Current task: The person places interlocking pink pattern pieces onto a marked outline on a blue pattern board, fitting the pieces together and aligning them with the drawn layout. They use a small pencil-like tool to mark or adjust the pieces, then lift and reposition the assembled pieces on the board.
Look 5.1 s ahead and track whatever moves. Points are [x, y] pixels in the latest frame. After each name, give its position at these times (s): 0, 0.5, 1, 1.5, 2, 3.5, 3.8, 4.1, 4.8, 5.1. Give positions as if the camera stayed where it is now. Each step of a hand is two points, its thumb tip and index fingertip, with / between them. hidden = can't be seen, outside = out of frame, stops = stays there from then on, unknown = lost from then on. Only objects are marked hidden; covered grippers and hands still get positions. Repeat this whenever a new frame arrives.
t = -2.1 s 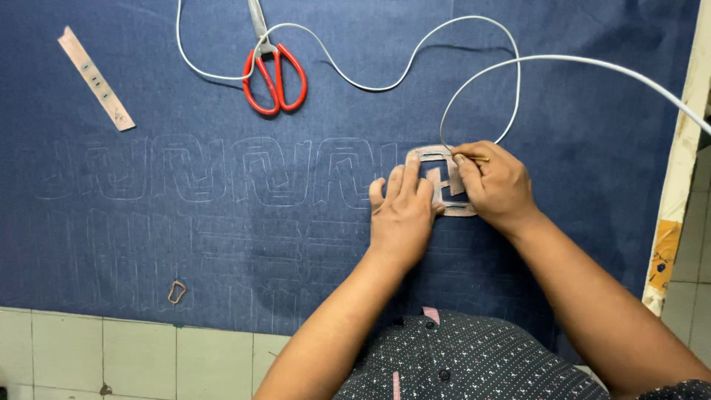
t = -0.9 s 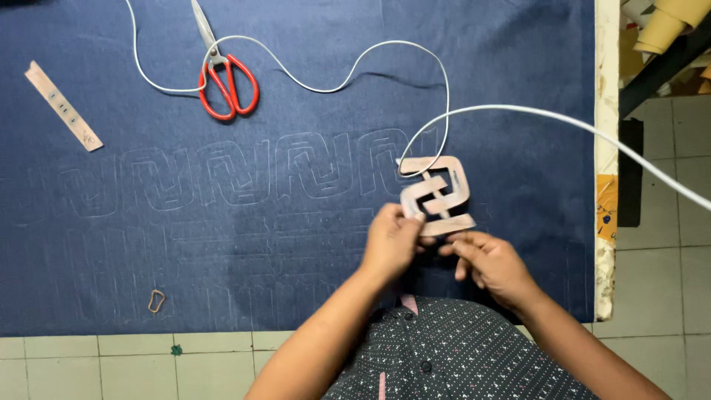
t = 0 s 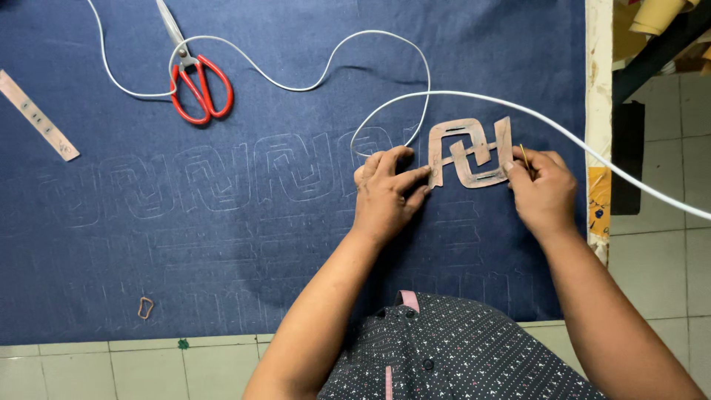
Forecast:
pink interlocking pattern template: [470, 152] [469, 154] [468, 151] [468, 152] [468, 152] [456, 149] [459, 153] [466, 157] stops
thin gold marking pen: [524, 157] [526, 163] [526, 164] [527, 166] [526, 167] [447, 158] [455, 127] [471, 122] [520, 157] [519, 160]
left hand: [426, 192]/[427, 170] [424, 193]/[427, 172] [427, 192]/[427, 172] [425, 191]/[427, 174] [420, 189]/[426, 173] [482, 215]/[470, 181] [472, 197]/[469, 167] [474, 197]/[472, 169] [468, 201]/[470, 177] [469, 203]/[470, 178]
right hand: [509, 162]/[514, 149] [508, 169]/[514, 155] [506, 169]/[514, 150] [506, 171]/[514, 151] [505, 171]/[513, 152] [439, 161]/[439, 156] [449, 127]/[446, 124] [461, 125]/[461, 122] [509, 156]/[508, 153] [509, 159]/[508, 157]

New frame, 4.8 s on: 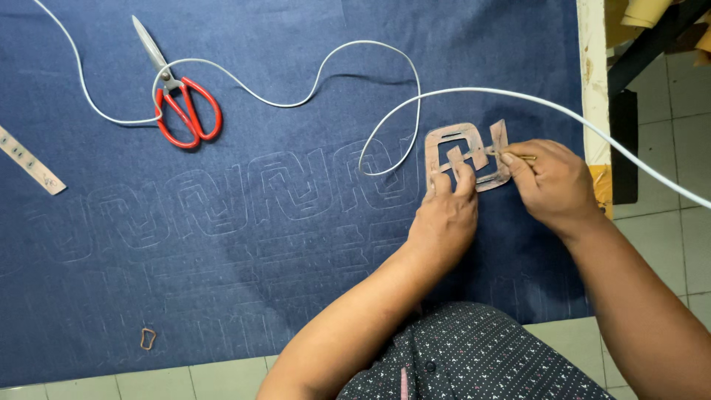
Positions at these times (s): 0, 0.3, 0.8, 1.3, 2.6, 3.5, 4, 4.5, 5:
thin gold marking pen: [518, 157] [517, 160] [509, 175] [493, 162] [472, 181] [456, 211] [481, 171] [472, 155] [484, 150]
left hand: [468, 203]/[467, 179] [468, 205]/[468, 179] [467, 207]/[468, 181] [450, 196]/[461, 178] [427, 184]/[426, 181] [430, 184]/[429, 182] [437, 185]/[431, 171] [436, 185]/[438, 168] [451, 187]/[458, 160]
right hand: [506, 156]/[505, 153] [507, 160]/[505, 157] [500, 175]/[502, 171] [487, 161]/[486, 157] [464, 184]/[462, 178] [447, 213]/[445, 204] [473, 170]/[471, 166] [467, 158]/[462, 154] [477, 149]/[476, 147]

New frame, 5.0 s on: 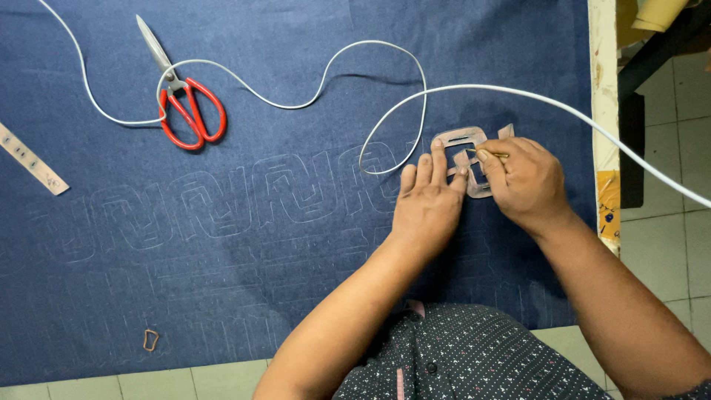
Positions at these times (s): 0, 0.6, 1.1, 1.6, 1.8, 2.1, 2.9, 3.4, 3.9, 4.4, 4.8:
thin gold marking pen: [490, 153] [504, 188] [522, 154] [531, 147] [526, 134] [538, 126] [538, 185] [514, 204] [484, 194] [536, 195] [533, 187]
left hand: [455, 190]/[462, 162] [463, 187]/[461, 171] [465, 186]/[462, 177] [466, 185]/[479, 162] [466, 186]/[481, 160] [466, 185]/[479, 161] [463, 188]/[476, 162] [455, 189]/[462, 163] [440, 191]/[459, 165] [463, 189]/[459, 166] [465, 190]/[459, 170]
right hand: [483, 152]/[482, 149] [496, 187]/[494, 179] [516, 155]/[516, 152] [518, 144]/[518, 142] [515, 131]/[514, 134] [526, 126]/[526, 123] [529, 183]/[531, 180] [504, 202]/[506, 200] [476, 193]/[476, 185] [522, 194]/[522, 190] [519, 183]/[519, 181]

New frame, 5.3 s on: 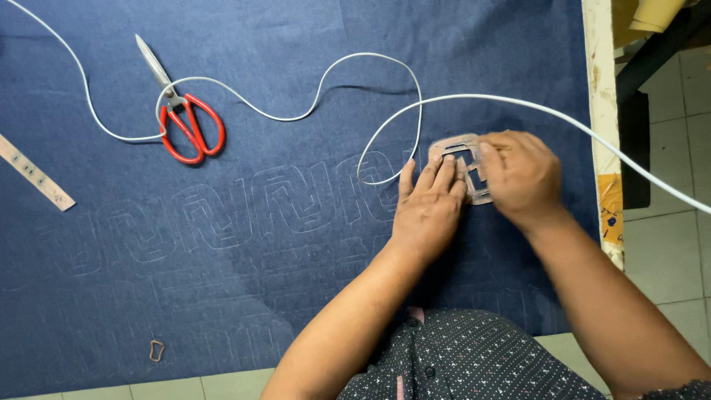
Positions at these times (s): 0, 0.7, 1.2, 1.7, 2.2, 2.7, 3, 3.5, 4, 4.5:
pink interlocking pattern template: [471, 168] [455, 205] [411, 243] [370, 284] [307, 323] [210, 369] [185, 392] [138, 388] [63, 357] [26, 321]
thin gold marking pen: [537, 184] [542, 177] [459, 241] [425, 209] [379, 188] [329, 165] [300, 152] [176, 190] [99, 235] [44, 274]
left hand: [460, 196]/[459, 170] [425, 234]/[438, 206] [380, 270]/[362, 243] [348, 301]/[332, 276] [286, 347]/[274, 326] [190, 397]/[181, 379] outside outside [37, 382]/[44, 364] outside/[3, 320]
right hand: [482, 142]/[482, 141] [536, 183]/[525, 174] [464, 241]/[453, 231] [426, 223]/[417, 198] [376, 208]/[373, 173] [283, 191]/[281, 157] [292, 164]/[297, 137] [176, 204]/[171, 178] [100, 247]/[92, 219] [46, 287]/[42, 263]

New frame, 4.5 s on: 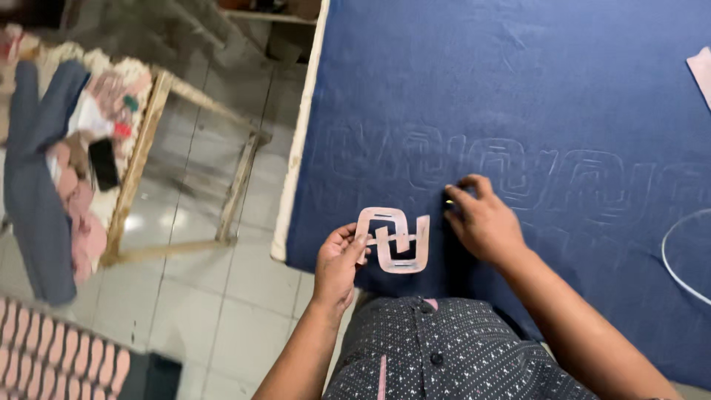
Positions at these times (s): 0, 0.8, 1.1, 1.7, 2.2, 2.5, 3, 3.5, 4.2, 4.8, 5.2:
pink interlocking pattern template: [392, 239] [354, 188] [366, 179] [377, 115] [385, 103] [385, 104] [385, 103] [384, 103] [383, 103] [369, 106] [405, 105]
thin gold marking pen: [450, 202] hidden hidden [411, 141] [431, 121] [428, 103] [428, 99] hidden hidden hidden [348, 97]
left hand: [363, 238]/[363, 227] [352, 216]/[363, 215] [373, 213]/[394, 225] [349, 150]/[343, 119] [350, 130]/[347, 109] [349, 131]/[347, 111] [350, 130]/[348, 111] [351, 130]/[347, 112] [350, 130]/[346, 112] [385, 146]/[376, 120] [399, 161]/[396, 155]
right hand: [449, 216]/[450, 191] [426, 176]/[422, 173] [392, 195]/[392, 192] [406, 148]/[408, 124] [424, 126]/[430, 107] [422, 110]/[426, 80] [422, 108]/[423, 78] [421, 111]/[421, 78] [421, 114]/[421, 79] [358, 82]/[361, 78] [344, 108]/[345, 107]

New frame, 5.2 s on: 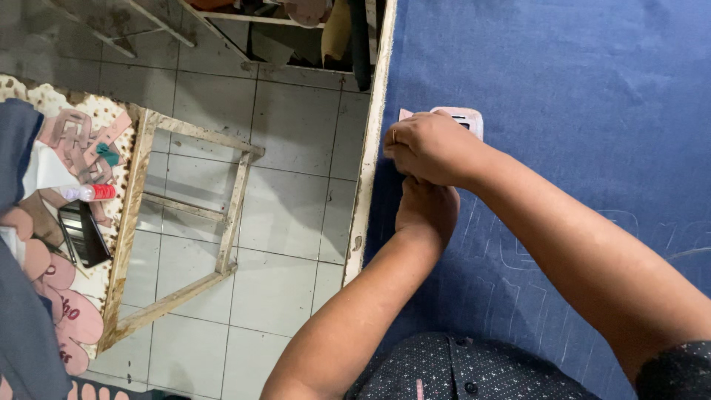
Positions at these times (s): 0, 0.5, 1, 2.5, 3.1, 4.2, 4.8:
pink interlocking pattern template: [444, 131] [438, 148] [436, 144] stops
thin gold marking pen: [394, 138] [410, 95] [429, 104] [470, 129] [475, 127] [442, 184] [429, 139]
left hand: [441, 196]/[435, 187] [424, 158]/[407, 134] [403, 157]/[408, 132] [403, 166]/[407, 154] [406, 170]/[427, 145] [403, 175]/[404, 158] [405, 170]/[404, 148]
right hand: [392, 152]/[390, 148] [407, 103]/[408, 104] [422, 105]/[422, 107] [456, 134]/[457, 131] [461, 130]/[462, 128] [436, 192]/[433, 186] [420, 144]/[424, 138]

